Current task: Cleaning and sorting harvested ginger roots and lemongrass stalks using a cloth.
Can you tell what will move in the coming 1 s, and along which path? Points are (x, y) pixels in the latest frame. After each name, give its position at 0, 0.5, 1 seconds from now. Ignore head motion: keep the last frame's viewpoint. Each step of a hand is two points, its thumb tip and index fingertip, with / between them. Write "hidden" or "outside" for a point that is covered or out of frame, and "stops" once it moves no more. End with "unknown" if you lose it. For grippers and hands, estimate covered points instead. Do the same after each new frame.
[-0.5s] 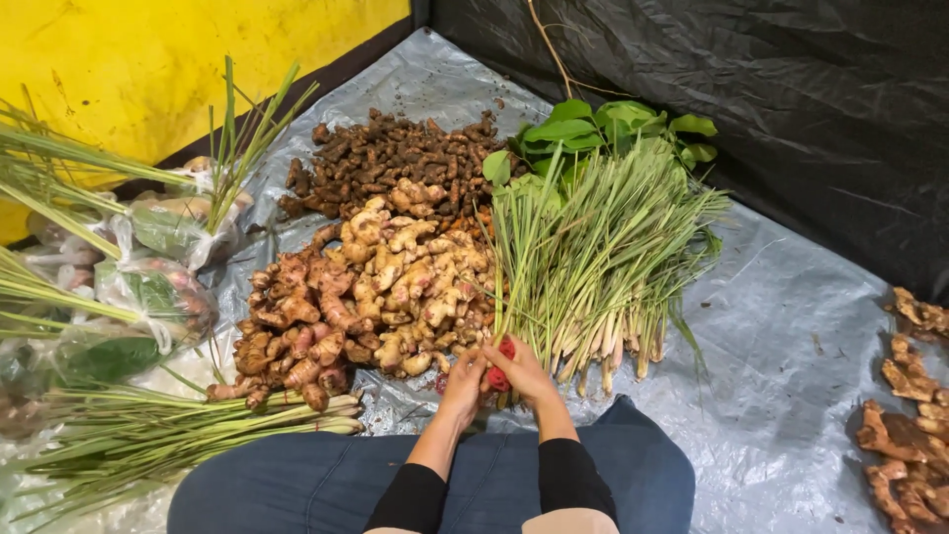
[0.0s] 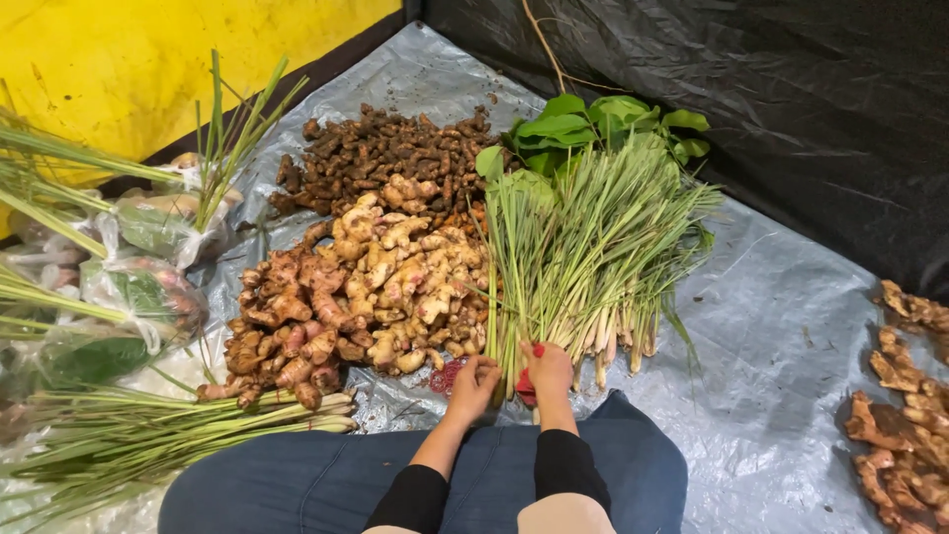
red cloth: (528, 375) (555, 368) (554, 357)
left hand: (500, 370)/(495, 363) (502, 365)/(497, 349) (513, 362)/(513, 351)
right hand: (522, 343)/(535, 357) (562, 350)/(575, 350) (557, 330)/(566, 329)

